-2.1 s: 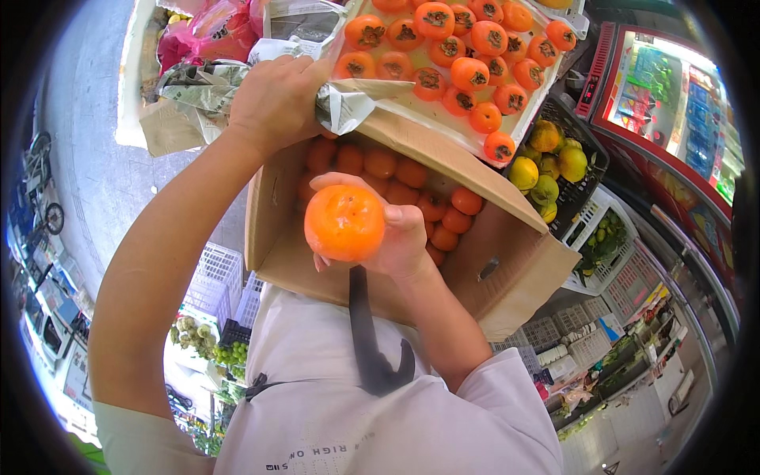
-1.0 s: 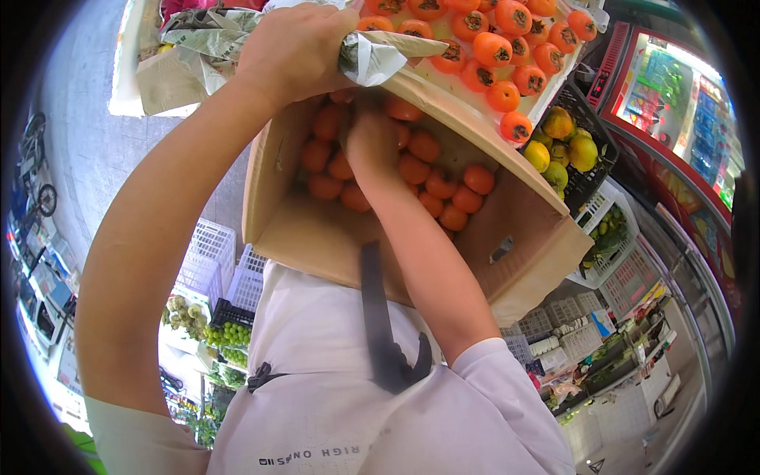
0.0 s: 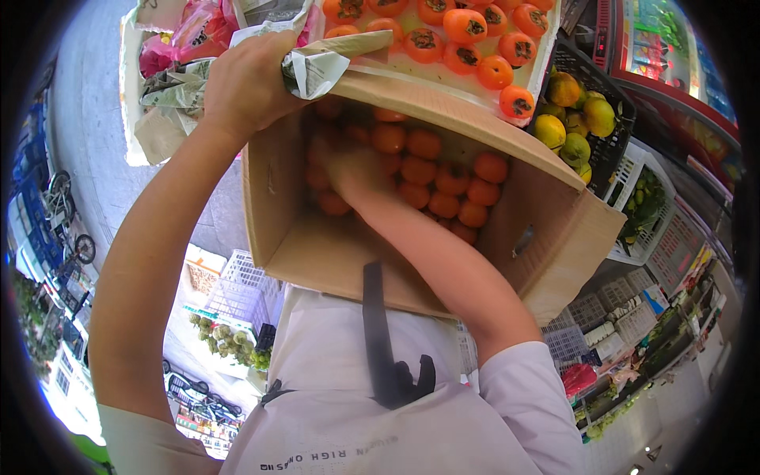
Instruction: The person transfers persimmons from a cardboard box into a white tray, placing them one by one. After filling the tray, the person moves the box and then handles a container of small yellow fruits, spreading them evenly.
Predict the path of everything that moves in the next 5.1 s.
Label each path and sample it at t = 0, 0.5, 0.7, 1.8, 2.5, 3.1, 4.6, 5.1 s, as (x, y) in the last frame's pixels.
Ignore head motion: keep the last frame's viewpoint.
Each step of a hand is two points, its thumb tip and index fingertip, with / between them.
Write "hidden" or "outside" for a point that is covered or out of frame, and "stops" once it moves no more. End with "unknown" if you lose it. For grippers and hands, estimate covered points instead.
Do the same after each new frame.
orange persimmon: hidden (364, 218) (368, 214) (485, 53) (498, 49) stops
left hand: (314, 77)/(287, 56) (317, 88)/(286, 57) (319, 92)/(288, 57) (316, 96)/(282, 60) (314, 83)/(289, 53) (311, 78)/(295, 51) (316, 94)/(281, 67) (312, 85)/(297, 49)
right hand: (323, 160)/(321, 136) (388, 227)/(328, 226) (421, 200)/(311, 219) (488, 77)/(490, 36) (371, 183)/(370, 158) (348, 144)/(353, 137) (511, 39)/(510, 0) (383, 184)/(394, 158)

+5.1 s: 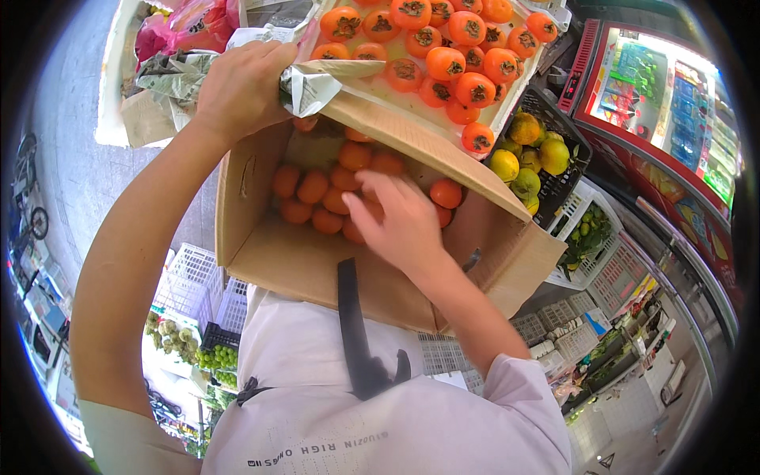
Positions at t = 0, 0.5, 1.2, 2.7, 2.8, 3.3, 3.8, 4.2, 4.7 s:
cardboard box: (374, 214) (367, 217) (375, 214) (384, 211) (387, 213) (374, 216) (381, 219) (374, 221) (347, 188)
crumpled newspaper: (228, 77) (225, 78) (227, 80) (223, 79) (226, 78) (223, 79) (224, 100) (215, 149) (217, 160)
orange persimmon: hidden hidden (359, 224) (493, 119) stops
orange persimmon: hidden hidden hidden hidden hidden (387, 164) (378, 176) (440, 247) (370, 105)
left hand: (299, 98)/(294, 61) (299, 87)/(290, 58) (300, 103)/(289, 61) (296, 105)/(278, 71) (302, 105)/(284, 67) (298, 96)/(288, 61) (290, 119)/(291, 94) (284, 160)/(260, 146) (250, 122)/(235, 101)
right hand: (351, 201)/(364, 179) (339, 161)/(376, 143) (331, 270)/(378, 186) (489, 139)/(513, 121) (501, 142)/(529, 123) (376, 178)/(411, 152) (361, 185)/(404, 151) (439, 305)/(426, 191) (361, 110)/(384, 110)

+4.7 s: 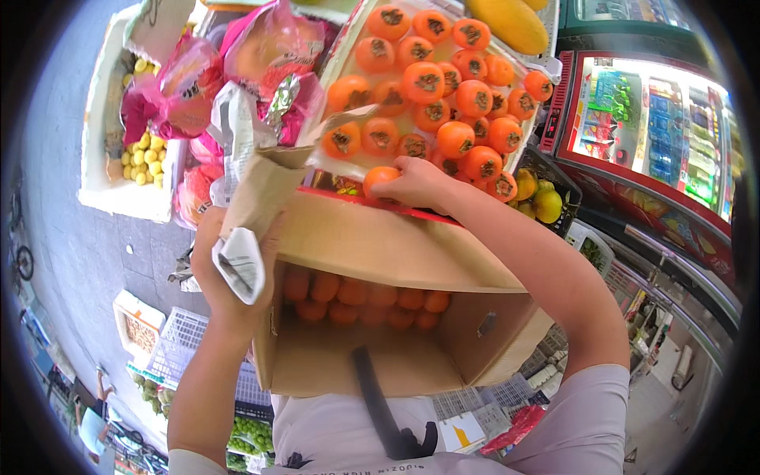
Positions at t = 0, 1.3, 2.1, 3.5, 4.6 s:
cardboard box: (386, 291) (376, 296) (367, 290) (381, 291) (373, 288)
crumpled newspaper: (237, 264) (202, 241) (195, 226) (193, 222) (202, 234)
orange persimmon: hidden hidden hidden (388, 349) (422, 189)
left hand: (271, 220)/(250, 194) (263, 188)/(251, 165) (254, 188)/(250, 167) (260, 191)/(246, 162) (273, 184)/(256, 163)
right hand: (373, 191)/(391, 185) (341, 280)/(358, 256) (385, 270)/(404, 248) (411, 394)/(368, 321) (468, 203)/(457, 186)

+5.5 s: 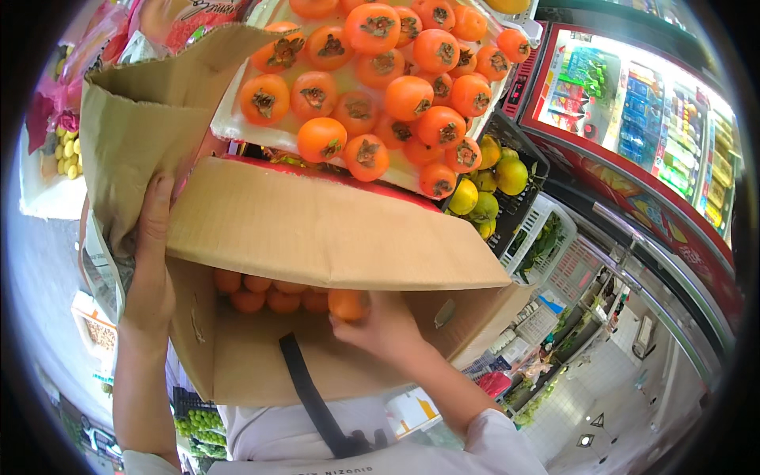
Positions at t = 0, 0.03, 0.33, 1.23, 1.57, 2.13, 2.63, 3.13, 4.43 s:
cardboard box: (332, 283) (332, 282) (331, 287) (316, 284) (306, 289) (315, 285) (314, 285) (290, 289) (320, 289)
crumpled newspaper: (101, 264) (101, 264) (93, 249) (97, 253) (85, 250) (77, 249) (116, 268) (139, 289) (89, 256)
orange persimmon: (348, 304) (350, 312) (386, 341) (404, 174) stops
orange persimmon: hidden hidden hidden hidden hidden hidden hidden (419, 381) (300, 66)
left hand: (152, 186)/(141, 156) (151, 186)/(141, 156) (154, 180)/(143, 152) (161, 184)/(143, 148) (155, 168)/(139, 137) (123, 185)/(133, 145) (168, 187)/(142, 162) (162, 200)/(135, 195) (143, 178)/(127, 151)
right hand: (339, 316)/(349, 272) (341, 333)/(350, 280) (405, 378)/(364, 303) (433, 189)/(412, 165) (390, 375)/(388, 360) (387, 267)/(402, 247) (384, 248)/(398, 227) (432, 418)/(358, 328) (375, 257)/(391, 234)

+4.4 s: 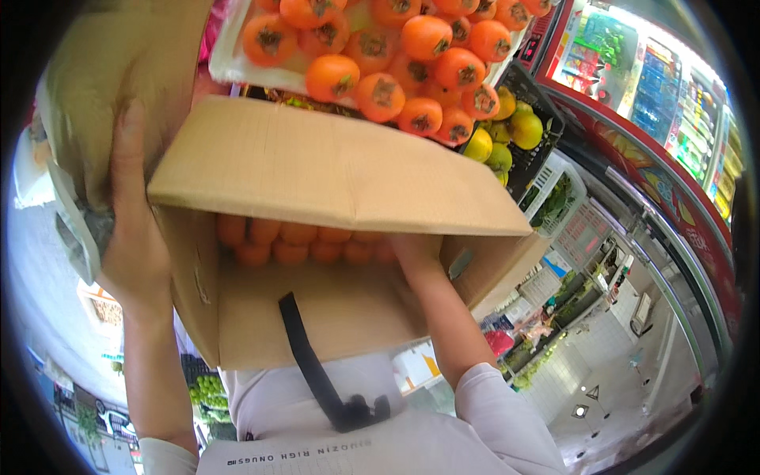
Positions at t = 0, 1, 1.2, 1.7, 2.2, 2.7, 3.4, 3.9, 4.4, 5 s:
cardboard box: (335, 235) (331, 242) (332, 237) (327, 235) (292, 242) (315, 232) (336, 234) (304, 227) (330, 231) (355, 231)
crumpled newspaper: (77, 226) (98, 211) (109, 220) (113, 221) (101, 203) (101, 221) (134, 215) (157, 223) (155, 216) (107, 220)
orange persimmon: hidden (375, 286) (405, 299) (371, 33) (370, 22) stops
orange persimmon: hidden hidden hidden hidden hidden hidden (468, 218) outside outside outside
left hand: (134, 127)/(116, 104) (146, 123)/(130, 105) (150, 130)/(130, 118) (151, 129)/(132, 120) (151, 125)/(128, 116) (149, 125)/(124, 118) (163, 141)/(143, 127) (182, 149)/(149, 163) (183, 149)/(150, 164) (144, 129)/(127, 116)
right hand: (386, 205)/(402, 182) (403, 197)/(321, 311) (469, 221)/(342, 281) (378, 67)/(369, 8) (370, 108)/(385, 69) (236, 219)/(241, 199) (482, 271)/(395, 88) outside (261, 307)/(255, 280) (258, 226)/(257, 214)

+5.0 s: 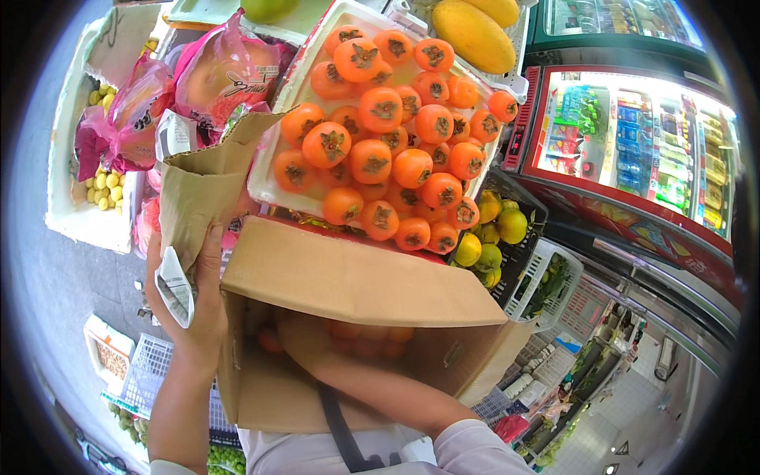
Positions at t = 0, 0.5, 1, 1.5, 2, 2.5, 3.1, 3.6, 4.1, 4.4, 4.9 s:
cardboard box: (356, 323) (350, 321) (337, 320) (304, 323) (327, 321) (340, 321) (337, 315) (358, 319) (359, 317) (355, 319) (320, 319)
crumpled newspaper: (175, 287) (181, 288) (189, 293) (181, 273) (157, 281) (156, 272) (155, 286) (174, 298) (173, 303) (168, 300) (166, 272)
orange persimmon: hidden (445, 199) (417, 72) hidden hidden hidden hidden (411, 71) (411, 71) (411, 71) hidden
orange persimmon: hidden hidden hidden hidden (310, 321) (338, 348) (331, 373) (471, 104) (470, 100) stops
left hand: (210, 233)/(195, 218) (216, 235)/(201, 226) (225, 236)/(204, 240) (213, 234)/(205, 208) (209, 229)/(199, 201) (210, 226)/(198, 202) (198, 240)/(196, 209) (210, 242)/(189, 213) (211, 243)/(190, 219) (213, 235)/(200, 208) (225, 226)/(202, 200)
right hand: (278, 317)/(277, 307) (432, 252)/(447, 148) (411, 87)/(421, 49) (336, 360)/(326, 343) (310, 339)/(309, 308) (362, 322)/(308, 330) (346, 404)/(315, 331) (449, 109)/(480, 88) (458, 105)/(479, 81) (457, 107)/(480, 74) (349, 340)/(345, 320)

